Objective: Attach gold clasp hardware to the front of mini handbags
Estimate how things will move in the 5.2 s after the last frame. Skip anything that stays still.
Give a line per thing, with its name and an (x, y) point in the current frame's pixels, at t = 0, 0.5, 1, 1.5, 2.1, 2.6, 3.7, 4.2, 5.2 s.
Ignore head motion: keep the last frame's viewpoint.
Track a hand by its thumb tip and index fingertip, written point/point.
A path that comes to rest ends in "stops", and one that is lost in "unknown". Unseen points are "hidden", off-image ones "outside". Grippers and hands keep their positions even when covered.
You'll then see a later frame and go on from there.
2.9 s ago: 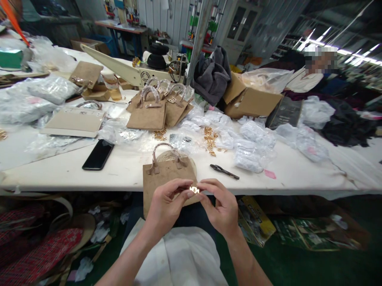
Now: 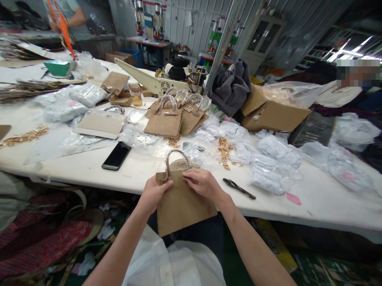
left hand: (176, 181)/(173, 178) (176, 182)/(174, 178) (175, 181)/(173, 178) (175, 181)/(173, 178) (176, 181)/(173, 179) (176, 182)/(173, 180) (177, 184)/(173, 179) (177, 180)/(171, 176) (170, 174)/(162, 179)
right hand: (187, 179)/(182, 178) (187, 180)/(182, 180) (185, 180)/(183, 183) (184, 181)/(182, 185) (183, 181)/(183, 187) (183, 182)/(184, 188) (184, 183)/(190, 171) (182, 179)/(191, 172) (229, 169)/(229, 170)

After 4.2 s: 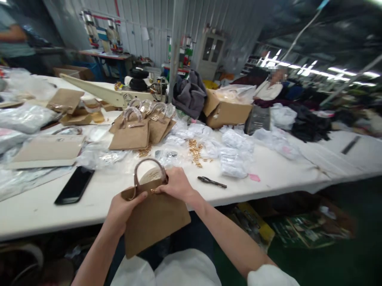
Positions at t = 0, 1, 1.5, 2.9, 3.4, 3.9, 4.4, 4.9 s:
tan mini handbag with handles: (154, 215) (159, 204) (161, 206) (158, 211) (156, 212) (161, 220) (162, 218) (158, 219)
gold metal clasp: (153, 191) (153, 183) (156, 184) hidden (150, 190) (157, 196) (156, 193) (153, 196)
left hand: (149, 192)/(145, 189) (142, 188)/(134, 196) (135, 188)/(137, 184) (132, 197)/(137, 194) (133, 198)/(134, 193) (140, 202)/(140, 198) (143, 199)/(143, 195) (137, 201)/(138, 196)
right hand: (156, 190)/(164, 180) (202, 168)/(202, 169) (176, 180)/(175, 177) (140, 198)/(137, 203) (185, 169)/(183, 167) (203, 159)/(205, 159) (172, 174)/(170, 169) (169, 191)/(167, 187)

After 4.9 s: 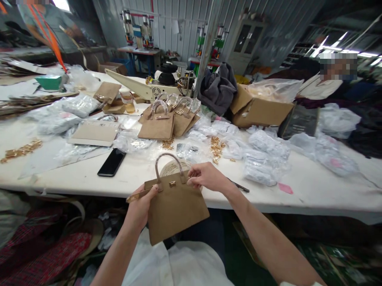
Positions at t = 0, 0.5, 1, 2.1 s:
right hand: (188, 182)/(187, 178) (193, 177)/(189, 176) (192, 178)/(189, 180) (194, 178)/(204, 167)

